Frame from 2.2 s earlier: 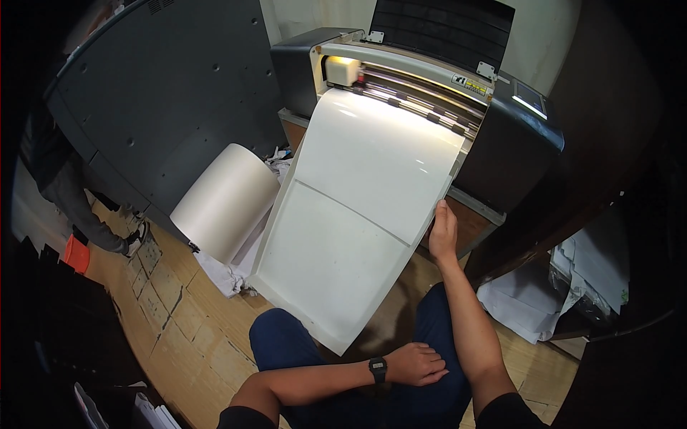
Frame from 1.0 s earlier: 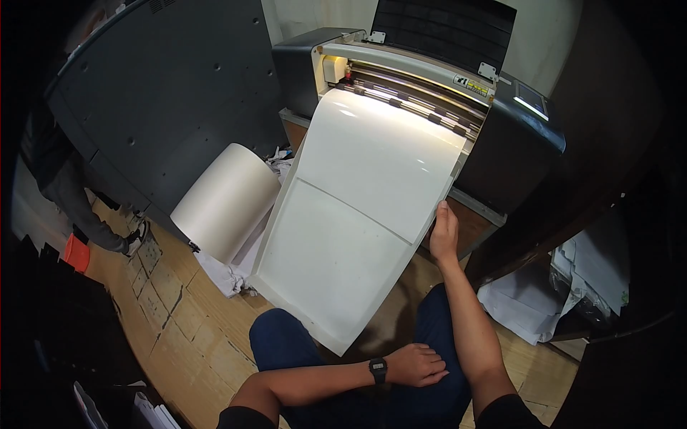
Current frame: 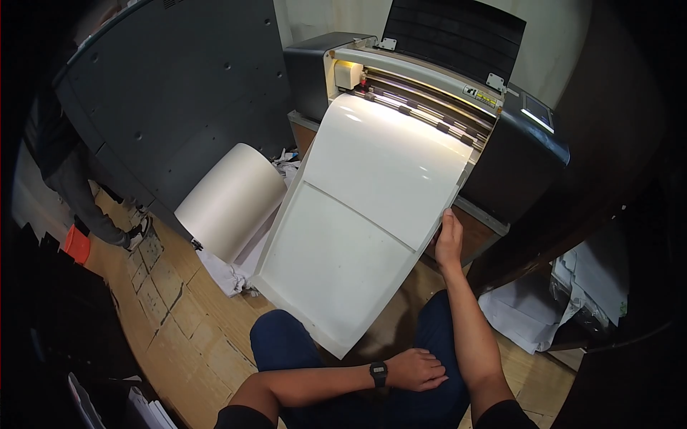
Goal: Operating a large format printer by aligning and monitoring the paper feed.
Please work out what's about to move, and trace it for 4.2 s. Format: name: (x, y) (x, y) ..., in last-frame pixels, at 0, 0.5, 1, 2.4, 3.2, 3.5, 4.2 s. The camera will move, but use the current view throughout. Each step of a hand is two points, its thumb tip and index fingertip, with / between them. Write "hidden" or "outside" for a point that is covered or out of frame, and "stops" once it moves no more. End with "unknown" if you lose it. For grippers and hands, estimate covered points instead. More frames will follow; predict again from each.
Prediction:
left hand: (443, 377)/(431, 374) (444, 378)/(431, 375) (444, 377)/(431, 375) outside outside outside (357, 426)/outside
right hand: (448, 209)/(432, 218) (448, 209)/(433, 219) (448, 209)/(432, 220) (459, 218)/(434, 213) (449, 215)/(433, 228) stops

